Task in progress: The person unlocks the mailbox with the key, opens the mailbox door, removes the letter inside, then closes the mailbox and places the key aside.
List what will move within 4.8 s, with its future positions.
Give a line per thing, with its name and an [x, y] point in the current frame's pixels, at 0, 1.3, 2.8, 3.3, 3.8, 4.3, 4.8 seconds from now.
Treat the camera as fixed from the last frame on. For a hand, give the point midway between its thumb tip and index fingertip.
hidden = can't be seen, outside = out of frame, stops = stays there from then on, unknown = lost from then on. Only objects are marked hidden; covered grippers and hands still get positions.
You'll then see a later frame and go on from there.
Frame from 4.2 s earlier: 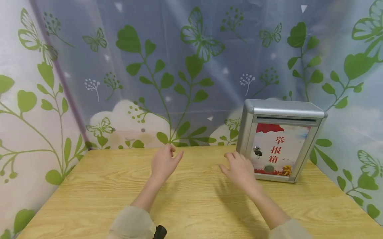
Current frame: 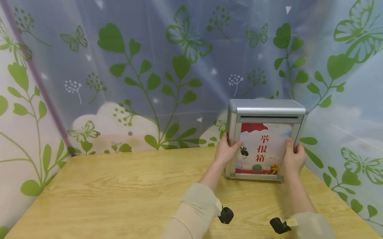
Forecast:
silver mailbox with a red and white door: [264, 140] [247, 137] [209, 141] [200, 145] stops
black-headed keys on a ring: [244, 153] [227, 150] [190, 158] [182, 161] stops
left hand: [231, 134] [216, 131] [181, 137] [173, 142] stops
right hand: [285, 144] [270, 140] [234, 139] [225, 141] stops

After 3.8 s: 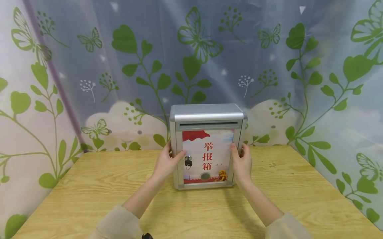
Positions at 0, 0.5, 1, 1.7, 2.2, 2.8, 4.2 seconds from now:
left hand: [180, 143] [180, 143] [180, 142] [175, 117] [183, 119] stops
right hand: [232, 142] [233, 142] [234, 142] [234, 143] [234, 145] [225, 148] [190, 163]

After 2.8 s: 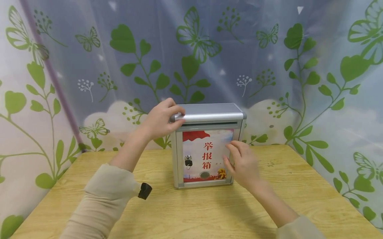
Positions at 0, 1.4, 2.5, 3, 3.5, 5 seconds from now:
black-headed keys on a ring: [189, 162] [187, 163] [189, 159] [189, 158] [189, 160] [199, 178]
right hand: [224, 148] [188, 162] [189, 163] [188, 161] [189, 163] [199, 178]

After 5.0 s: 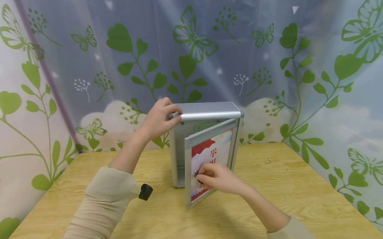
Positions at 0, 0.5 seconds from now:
black-headed keys on a ring: [198, 176] [209, 184]
right hand: [198, 177] [208, 181]

